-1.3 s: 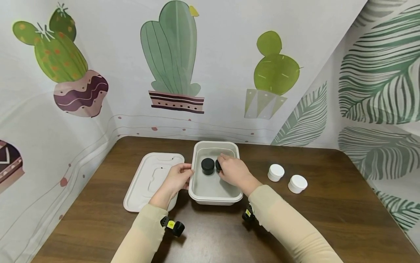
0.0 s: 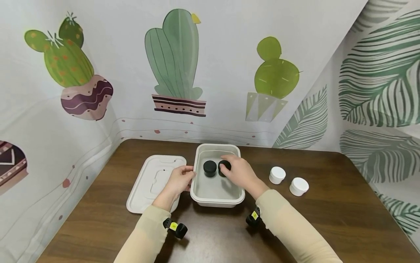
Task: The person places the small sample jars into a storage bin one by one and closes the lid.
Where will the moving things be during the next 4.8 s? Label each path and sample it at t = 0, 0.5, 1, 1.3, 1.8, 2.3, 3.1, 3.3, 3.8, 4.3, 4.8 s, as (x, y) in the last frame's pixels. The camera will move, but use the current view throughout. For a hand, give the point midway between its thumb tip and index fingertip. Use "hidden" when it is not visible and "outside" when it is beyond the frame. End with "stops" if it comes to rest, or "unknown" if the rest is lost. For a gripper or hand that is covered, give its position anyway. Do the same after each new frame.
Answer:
right hand: (222, 161) (228, 159) (235, 160) (241, 161) (249, 162) (258, 163) (274, 162) (276, 163) (275, 163) (276, 165) (275, 167)

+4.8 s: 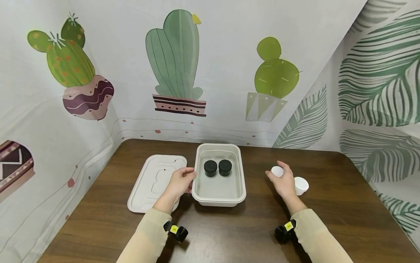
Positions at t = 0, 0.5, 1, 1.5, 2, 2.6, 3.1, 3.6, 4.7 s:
small white jar: (277, 173) (276, 173) (272, 174) (268, 174) (262, 170) (256, 166) (248, 166) (241, 165) (224, 170)
right hand: (275, 167) (275, 167) (271, 167) (265, 169) (258, 164) (253, 160) (245, 161) (237, 161) (222, 167)

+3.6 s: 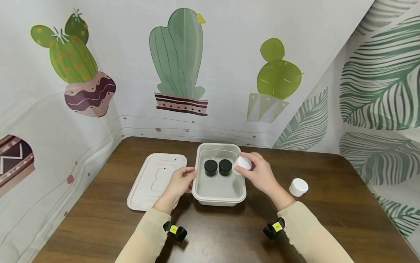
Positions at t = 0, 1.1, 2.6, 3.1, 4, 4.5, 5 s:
small white jar: (242, 165) (226, 170) (215, 174) (211, 177) (210, 181) stops
right hand: (238, 161) (222, 166) (210, 173) (207, 175) (205, 180) stops

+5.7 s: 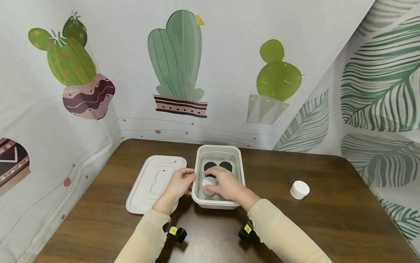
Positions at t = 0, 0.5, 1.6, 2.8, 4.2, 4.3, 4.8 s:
right hand: (205, 180) (207, 176) (224, 175) (249, 172) (283, 173) (286, 173) (295, 178)

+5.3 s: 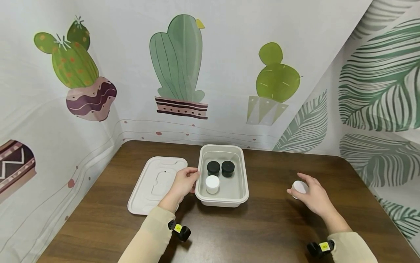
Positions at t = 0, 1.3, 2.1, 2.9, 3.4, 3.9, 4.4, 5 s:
small white jar: (299, 189) (293, 187) (282, 184) (273, 180) (267, 177) (262, 174) (255, 172) (249, 172)
right hand: (295, 182) (292, 184) (281, 180) (271, 177) (266, 174) (261, 172) (254, 169) (247, 169)

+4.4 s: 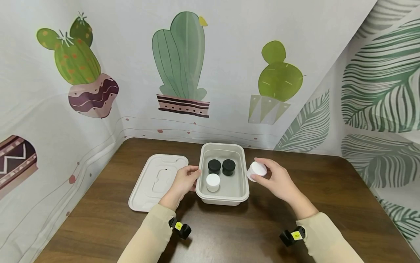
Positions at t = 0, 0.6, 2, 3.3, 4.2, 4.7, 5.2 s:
small white jar: (257, 171) (251, 171) (234, 173) (231, 176) stops
right hand: (255, 168) (248, 168) (231, 171) (229, 175) (227, 176) stops

